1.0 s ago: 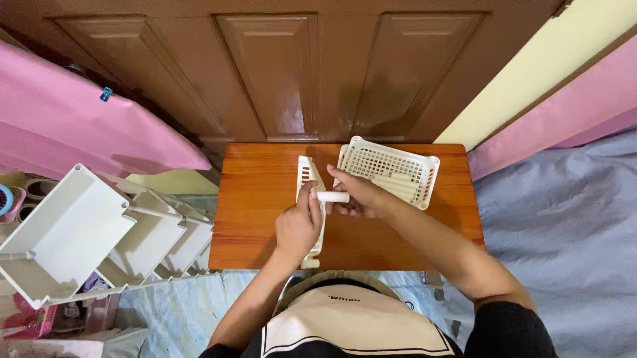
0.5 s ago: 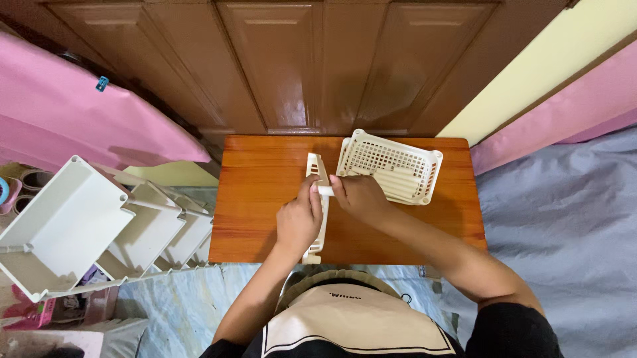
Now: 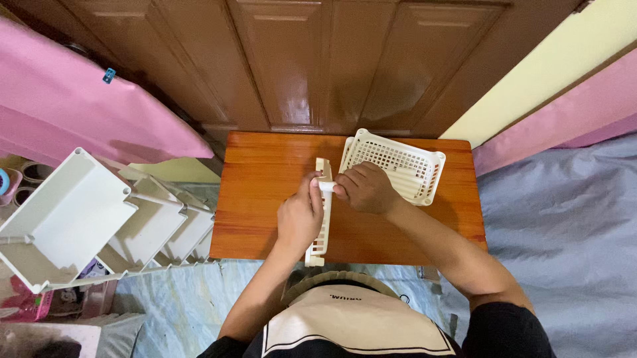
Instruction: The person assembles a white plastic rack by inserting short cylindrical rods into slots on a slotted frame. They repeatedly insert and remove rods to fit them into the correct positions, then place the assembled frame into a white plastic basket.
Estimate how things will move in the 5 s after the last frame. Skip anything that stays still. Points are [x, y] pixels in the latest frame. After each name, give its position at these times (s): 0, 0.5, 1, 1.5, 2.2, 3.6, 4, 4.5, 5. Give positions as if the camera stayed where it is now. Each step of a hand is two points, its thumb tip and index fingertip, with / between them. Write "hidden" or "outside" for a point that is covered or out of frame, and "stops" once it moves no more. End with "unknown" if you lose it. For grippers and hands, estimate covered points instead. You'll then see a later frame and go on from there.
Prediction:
white perforated plastic tray: [320, 212] [314, 205] [297, 205] [299, 207] [294, 201] [301, 205] [319, 212] [331, 207] [330, 206]
left hand: [316, 183]/[317, 175] [309, 183]/[306, 174] [276, 174]/[280, 167] [283, 176]/[286, 169] [289, 181]/[289, 171] [292, 174]/[295, 165] [309, 175]/[309, 161] [320, 178]/[313, 157] [286, 205]/[274, 195]
right hand: [333, 185]/[342, 183] [330, 169]/[336, 193] [358, 170]/[366, 183] [363, 170]/[371, 181] [386, 152]/[388, 152] [345, 189]/[340, 180] [321, 241]/[323, 198] [341, 229]/[340, 190] [382, 221]/[373, 196]

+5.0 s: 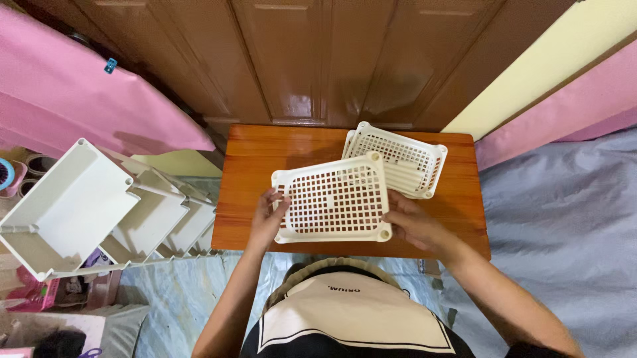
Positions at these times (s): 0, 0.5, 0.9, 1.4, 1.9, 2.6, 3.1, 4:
white perforated plastic tray: [330, 201] [336, 204] [355, 203] [389, 176] [401, 163] [399, 166] [398, 166] [416, 164]
white nested baskets with rods: [398, 160] [398, 160] [398, 160] [398, 160] [398, 160] [398, 160] [406, 162] [426, 158]
left hand: [286, 200]/[275, 190] [289, 203]/[291, 201] [309, 194]/[308, 191] [345, 174]/[341, 159] [364, 157]/[365, 137] [363, 164]/[364, 141] [363, 167]/[357, 161] [387, 172]/[381, 167]
right hand: [383, 216]/[374, 191] [390, 199]/[384, 197] [403, 204]/[398, 204] [435, 181]/[442, 185] [446, 163]/[453, 166] [434, 172]/[435, 173] [436, 176]/[428, 173] [455, 175]/[446, 172]

